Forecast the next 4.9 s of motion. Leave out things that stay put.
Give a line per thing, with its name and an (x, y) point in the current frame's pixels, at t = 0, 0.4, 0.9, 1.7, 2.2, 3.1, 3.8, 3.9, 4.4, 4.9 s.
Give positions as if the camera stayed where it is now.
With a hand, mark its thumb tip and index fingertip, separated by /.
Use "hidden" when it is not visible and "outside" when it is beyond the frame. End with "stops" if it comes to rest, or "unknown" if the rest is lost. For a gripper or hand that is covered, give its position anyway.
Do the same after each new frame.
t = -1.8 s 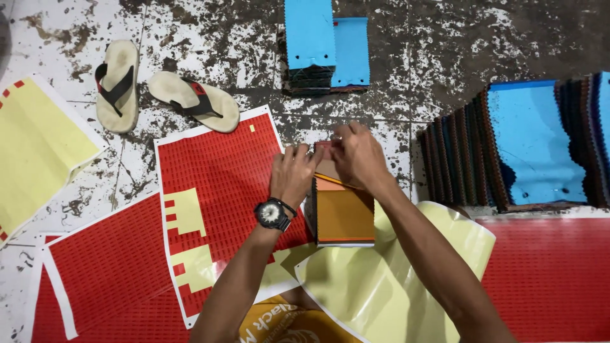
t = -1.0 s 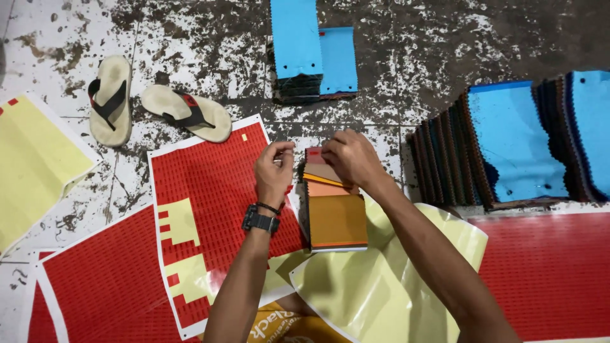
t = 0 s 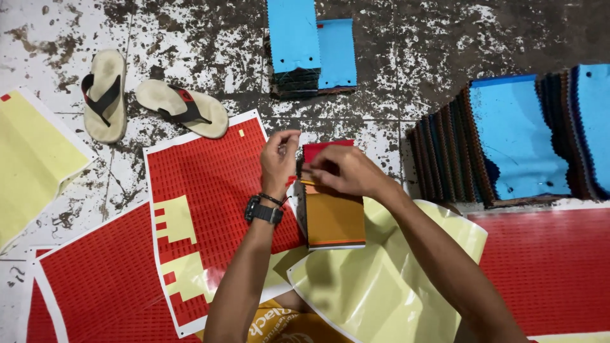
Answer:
small red label sticker: (292, 179) (307, 171) (314, 149) (311, 148) (311, 147) hidden hidden hidden hidden hidden
small red label sticker: hidden hidden hidden hidden hidden (307, 175) (314, 150) (314, 149) (311, 148) hidden
left hand: (295, 138)/(299, 133) (302, 128)/(309, 130) (286, 141)/(288, 135) (296, 161)/(310, 155) (288, 161)/(298, 150) (299, 130)/(304, 125) (295, 156)/(300, 152) (296, 163)/(302, 157) (296, 161)/(310, 154) (296, 164)/(310, 153)
right hand: (318, 176)/(316, 167) (313, 173)/(309, 171) (323, 158)/(320, 158) (321, 156)/(322, 154) (322, 150)/(324, 150) (313, 177)/(309, 174) (322, 155)/(321, 155) (321, 154)/(322, 155) (318, 155)/(319, 156) (327, 146)/(330, 148)

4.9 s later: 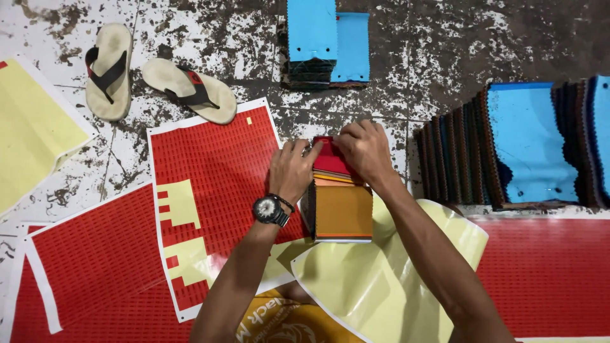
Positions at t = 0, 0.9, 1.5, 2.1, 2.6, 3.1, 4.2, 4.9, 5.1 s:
glossy yellow sticker backing sheet: (389, 272) (389, 272) (389, 272) (389, 272) (389, 272) (389, 272) (383, 277) (377, 277) (382, 276)
left hand: (305, 156)/(320, 145) (306, 164)/(316, 151) (311, 157)/(316, 152) (320, 163)/(320, 152) (316, 163)/(322, 152) (330, 191)/(312, 160) (458, 302)/(470, 269) (446, 275)/(455, 248) (447, 275)/(455, 247)
right hand: (338, 139)/(340, 142) (342, 158)/(330, 136) (339, 168)/(328, 137) (346, 207)/(344, 209) (333, 233)/(333, 224) (362, 185)/(371, 164) (480, 287)/(481, 277) (451, 251)/(458, 254) (455, 250)/(462, 253)

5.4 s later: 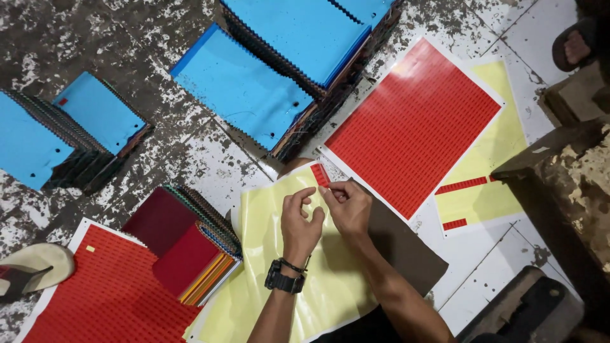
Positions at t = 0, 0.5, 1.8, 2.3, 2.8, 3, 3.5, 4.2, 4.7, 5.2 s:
small red label sticker: (324, 185) (321, 187) (297, 190) (292, 175) (299, 178) (299, 179) (289, 188) hidden hidden hidden
small red label sticker: hidden hidden (311, 176) (311, 190) (312, 197) (312, 197) hidden hidden hidden hidden
left hand: (319, 210)/(313, 192) (318, 197)/(314, 188) (309, 200)/(276, 181) (308, 196)/(272, 173) (310, 203)/(280, 174) (309, 206)/(281, 174) (299, 205)/(251, 177) (303, 201)/(273, 178) (298, 198)/(268, 181) (265, 199)/(242, 188)
right hand: (321, 190)/(329, 185) (325, 191)/(328, 190) (311, 185)/(319, 175) (317, 204)/(315, 189) (312, 194)/(313, 191) (314, 193)/(314, 195) (329, 181)/(311, 192) (316, 180)/(322, 174) (310, 182)/(315, 181) (329, 171)/(338, 165)

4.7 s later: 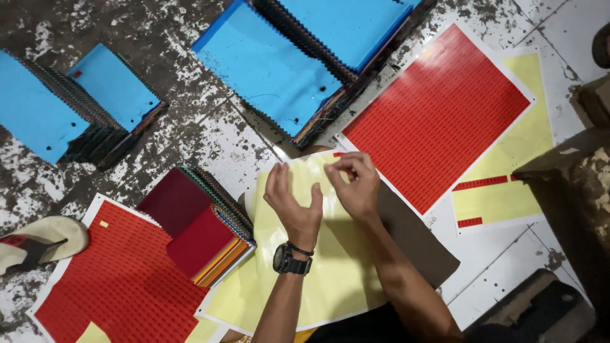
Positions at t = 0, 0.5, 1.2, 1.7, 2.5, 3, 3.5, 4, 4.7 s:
multicolored fabric swatch stack: (196, 226) (196, 226) (196, 226) (196, 226) (196, 226) (196, 226) (210, 216) (213, 213) (203, 222)
small red label sticker: hidden hidden hidden hidden (131, 262) (145, 214) (154, 201) (154, 198) hidden
left hand: (315, 183)/(286, 164) (282, 182)/(258, 169) (288, 183)/(266, 170) (266, 180)/(250, 168) (99, 275)/(129, 264) (144, 242)/(139, 232) (161, 224)/(158, 214) (153, 222)/(152, 208) (132, 234)/(123, 212)
right hand: (328, 167)/(333, 166) (349, 157)/(358, 152) (344, 161)/(345, 159) (324, 181)/(329, 176) (140, 251)/(133, 249) (152, 213)/(152, 211) (160, 200)/(160, 197) (172, 189)/(153, 181) (153, 211)/(151, 208)

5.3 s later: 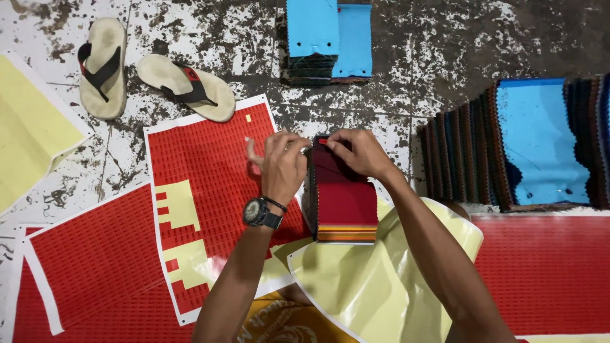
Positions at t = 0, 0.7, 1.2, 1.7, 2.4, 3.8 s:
left hand: (297, 156)/(310, 146) (296, 152)/(311, 129) (303, 153)/(311, 123) (312, 153)/(319, 126) (316, 153)/(322, 130) (302, 158)/(311, 146)
right hand: (329, 144)/(326, 144) (336, 135)/(338, 142) (334, 150)/(327, 144) (328, 154)/(327, 153) (329, 148)/(328, 147) (330, 146)/(329, 147)

